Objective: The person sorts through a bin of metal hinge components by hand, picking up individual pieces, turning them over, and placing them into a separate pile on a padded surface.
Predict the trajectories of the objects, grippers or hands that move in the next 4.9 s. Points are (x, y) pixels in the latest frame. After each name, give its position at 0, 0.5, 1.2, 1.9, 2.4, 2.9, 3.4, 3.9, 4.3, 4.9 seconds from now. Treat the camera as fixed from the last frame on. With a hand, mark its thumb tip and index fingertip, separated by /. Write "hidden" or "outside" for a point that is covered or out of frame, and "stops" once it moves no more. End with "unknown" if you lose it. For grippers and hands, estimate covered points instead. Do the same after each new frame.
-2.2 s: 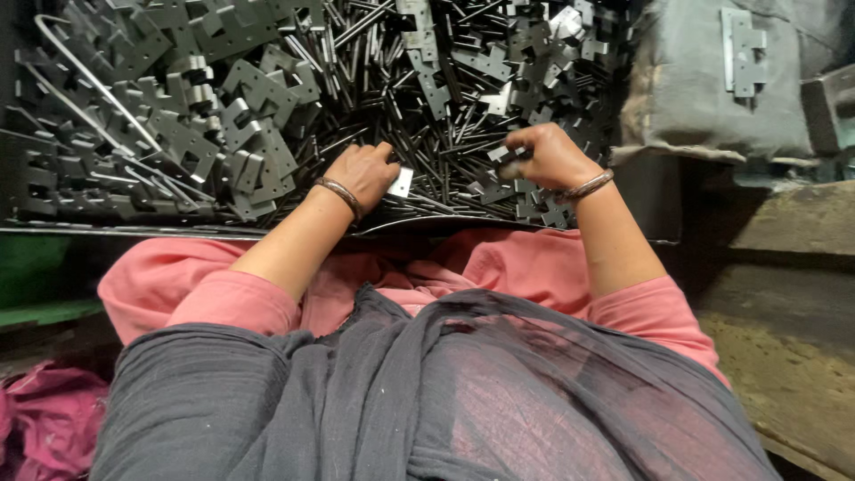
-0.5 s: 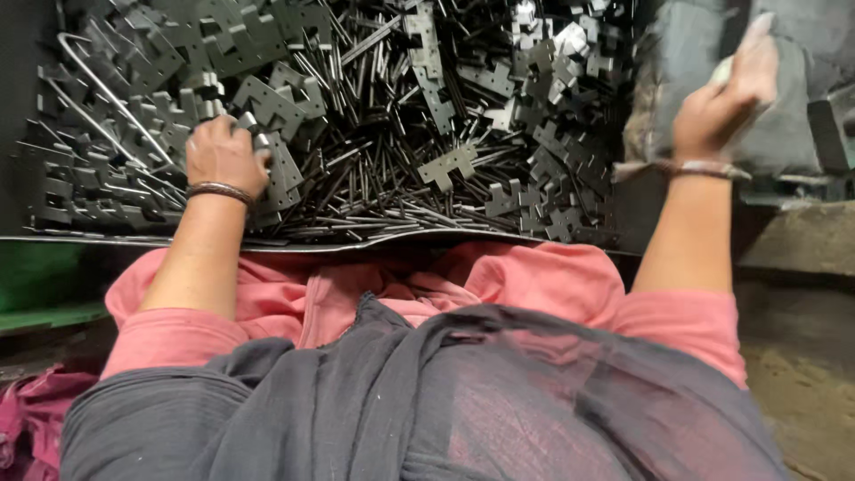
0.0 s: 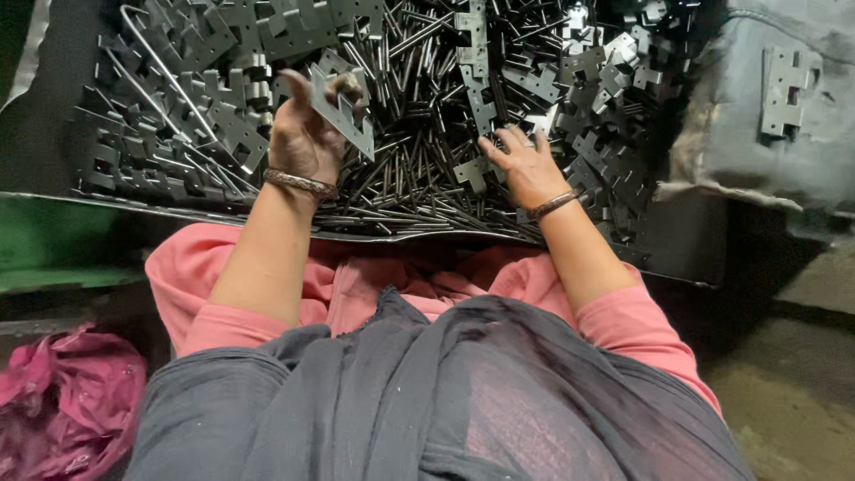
large steel hinge leaf: (343, 114) (362, 140) (332, 158) (423, 185) (716, 86) (854, 112) (840, 108) (840, 108) (840, 108) hidden
small steel hinge leaf: (476, 171) (507, 176) (503, 190) (434, 187) (729, 89) outside outside outside outside hidden
large steel hinge leaf: hidden hidden hidden hidden (372, 81) (368, 83) (338, 120) (450, 185) (338, 126) (471, 148)
small steel hinge leaf: hidden hidden hidden hidden hidden hidden hidden (544, 201) (631, 156) (491, 168)
left hand: (370, 130)/(349, 122) (369, 144)/(367, 142) (355, 135)/(355, 126) (421, 153)/(451, 156) (402, 114)/(370, 71) (404, 106)/(376, 87) (336, 99)/(339, 96) (442, 187)/(441, 187) (324, 89)/(345, 98) (472, 156)/(471, 141)
right hand: (519, 169)/(486, 133) (529, 181)/(523, 166) (509, 186)/(511, 142) (445, 191)/(447, 136) (673, 137)/(688, 95) (760, 136)/(779, 90) (554, 214)/(542, 190) (552, 205)/(552, 180) (683, 135)/(635, 112) (499, 204)/(492, 158)

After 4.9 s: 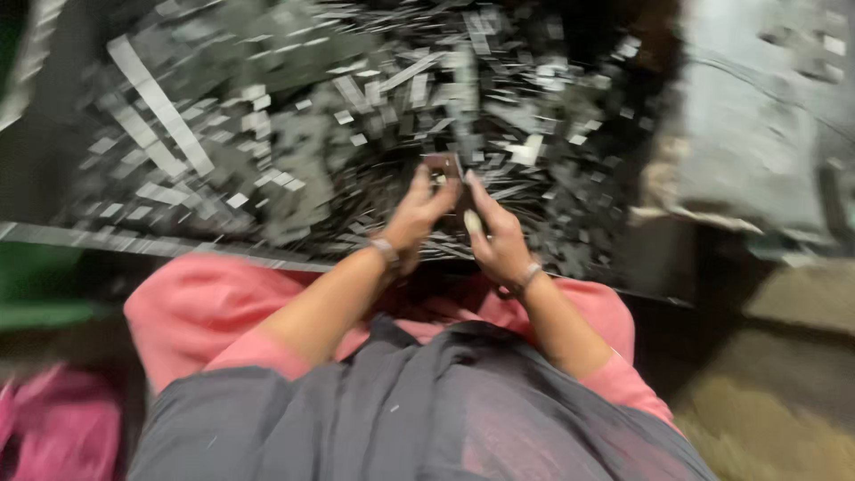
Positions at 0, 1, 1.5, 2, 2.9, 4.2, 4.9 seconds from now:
large steel hinge leaf: (441, 174) (733, 121) (761, 121) (761, 121) (761, 121) hidden hidden
small steel hinge leaf: (461, 191) (743, 121) (778, 120) (778, 120) (778, 120) hidden hidden
small steel hinge leaf: hidden hidden (513, 140) (525, 165) outside hidden hidden
left hand: (443, 180)/(440, 166) (348, 175)/(350, 162) (365, 236)/(373, 225) (386, 240)/(396, 227) (394, 235)/(398, 218) (394, 237)/(400, 223) (402, 235)/(407, 225)
right hand: (470, 224)/(462, 181) (746, 138)/(751, 102) (556, 191)/(563, 163) (537, 182)/(538, 167) outside (591, 198)/(625, 176) (533, 194)/(542, 172)

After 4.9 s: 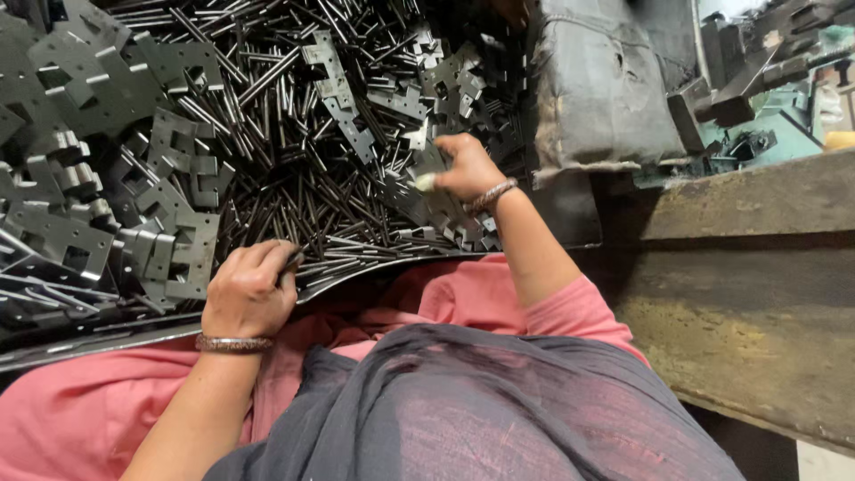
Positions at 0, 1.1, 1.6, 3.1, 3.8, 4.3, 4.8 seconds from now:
large steel hinge leaf: hidden (234, 211) (256, 221) (249, 208) (308, 213) (618, 60) hidden
small steel hinge leaf: (417, 196) (328, 184) (360, 188) (409, 189) (324, 211) (625, 62) hidden
large steel hinge leaf: hidden hidden hidden hidden hidden (148, 193) (94, 248)
left hand: (290, 262)/(293, 249) (234, 242)/(224, 225) (245, 234)/(238, 221) (257, 246)/(261, 225) (342, 229)/(302, 177) (196, 256)/(179, 232) (41, 218)/(63, 201)
right hand: (423, 185)/(427, 161) (350, 192)/(343, 178) (391, 190)/(388, 166) (411, 171)/(404, 170) (338, 241)/(318, 191) (600, 104)/(621, 52) (318, 216)/(302, 181)

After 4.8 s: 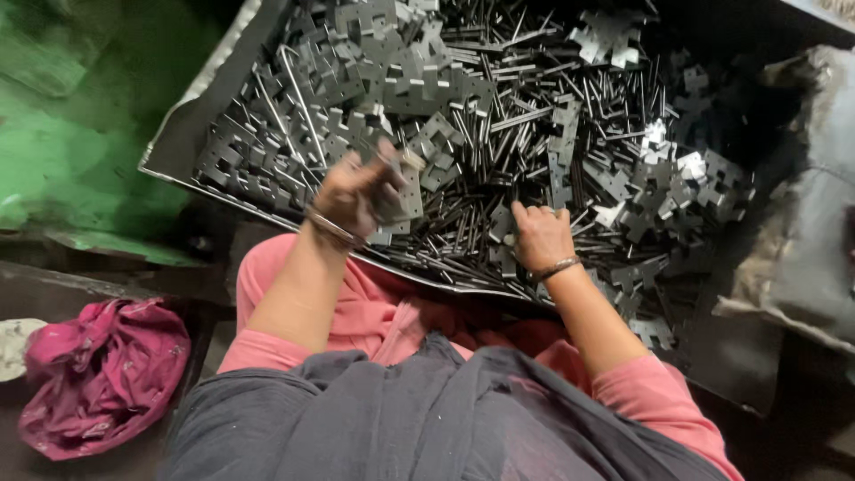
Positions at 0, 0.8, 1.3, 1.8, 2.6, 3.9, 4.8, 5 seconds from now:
large steel hinge leaf: (394, 187) (440, 214) (411, 180) (517, 226) outside hidden hidden hidden
small steel hinge leaf: (505, 224) (592, 245) (577, 249) (533, 226) outside hidden hidden hidden
large steel hinge leaf: hidden hidden hidden hidden (421, 131) (372, 139) (505, 240) (581, 222)
small steel hinge leaf: hidden (516, 255) (516, 255) (516, 255) (516, 255) (548, 249) (506, 248) (583, 226)
left hand: (384, 156)/(397, 152) (449, 238)/(445, 232) (407, 152)/(424, 155) (536, 253)/(534, 225) (417, 153)/(421, 133) (395, 160)/(403, 113) (493, 198)/(527, 214) (549, 249)/(540, 222)
right hand: (511, 240)/(514, 206) (592, 255)/(597, 242) (584, 251)/(585, 235) (540, 261)/(546, 220) (842, 245)/outside (552, 257)/(563, 242) (519, 278)/(519, 235) (597, 250)/(600, 221)

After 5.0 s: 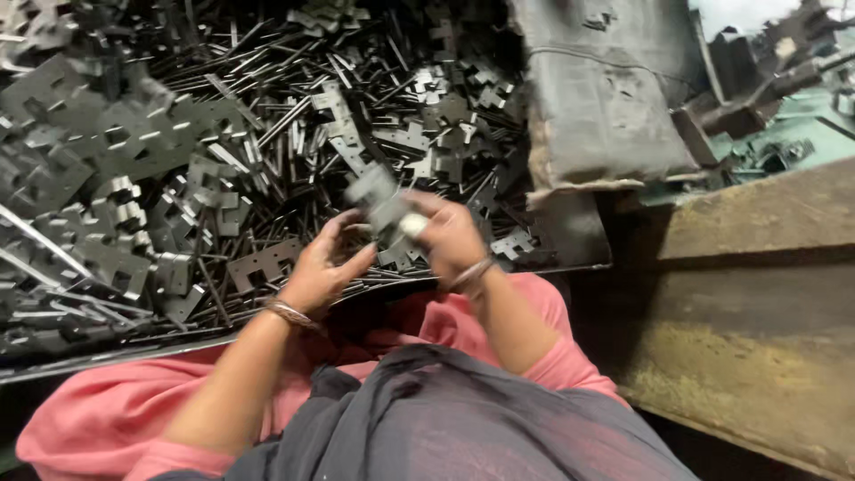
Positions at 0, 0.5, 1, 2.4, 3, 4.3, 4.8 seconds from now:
large steel hinge leaf: (378, 203) (614, 103) (610, 111) hidden hidden hidden hidden
small steel hinge leaf: (390, 202) (623, 103) (621, 111) hidden hidden hidden hidden
large steel hinge leaf: (263, 263) (264, 237) (242, 226) (271, 239) (291, 252) (658, 94) (621, 114)
small steel hinge leaf: hidden hidden (391, 177) (404, 193) (355, 224) (666, 94) (630, 112)
large steel hinge leaf: hidden hidden hidden hidden hidden (190, 154) (244, 224)
left hand: (365, 240)/(353, 217) (286, 241)/(285, 218) (238, 194)/(246, 175) (259, 237)/(260, 240) (280, 228)/(301, 214) (223, 175)/(177, 157) (261, 252)/(243, 196)
right hand: (406, 220)/(397, 193) (600, 123)/(612, 81) (405, 191)/(399, 172) (417, 203)/(415, 197) (371, 233)/(363, 196) (634, 120)/(646, 72) (334, 124)/(360, 92)

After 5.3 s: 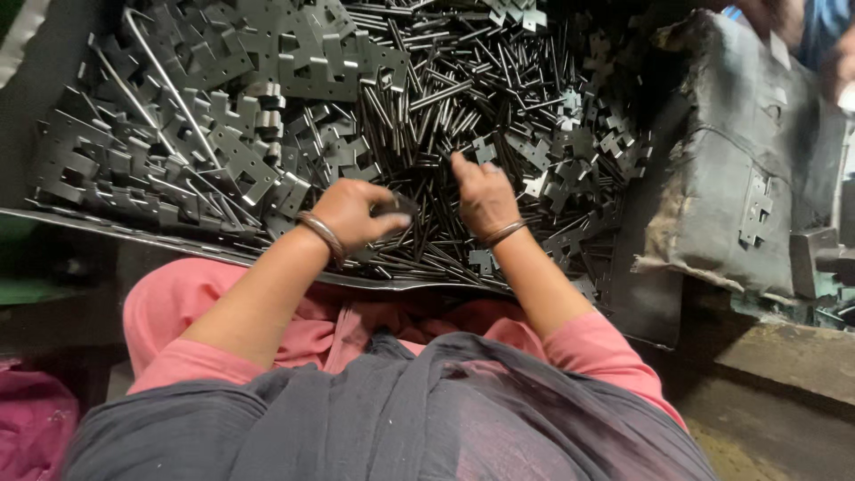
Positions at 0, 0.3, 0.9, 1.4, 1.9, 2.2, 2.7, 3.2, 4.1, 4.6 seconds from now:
large steel hinge leaf: (397, 208) (313, 150) (385, 163) (386, 191) (396, 210) (419, 242) (815, 228) (751, 211) hidden hidden
small steel hinge leaf: hidden hidden (446, 165) (495, 235) (460, 208) (429, 246) (824, 231) (766, 213) hidden hidden
large steel hinge leaf: hidden hidden hidden hidden hidden hidden (332, 131) (383, 231) (359, 179) (282, 150)
left hand: (404, 222)/(394, 211) (300, 144)/(309, 126) (384, 175)/(387, 170) (331, 150)/(368, 149) (412, 191)/(422, 176) (438, 204)/(440, 209) (372, 172)/(371, 162) (394, 207)/(383, 208) (351, 122)/(379, 107) (266, 96)/(284, 104)
right hand: (470, 173)/(458, 159) (464, 179)/(456, 158) (468, 181)/(467, 174) (519, 242)/(512, 220) (467, 236)/(478, 196) (426, 264)/(428, 230) (795, 223)/(830, 189) (478, 173)/(506, 142) (484, 183)/(477, 157) (485, 227)/(482, 205)

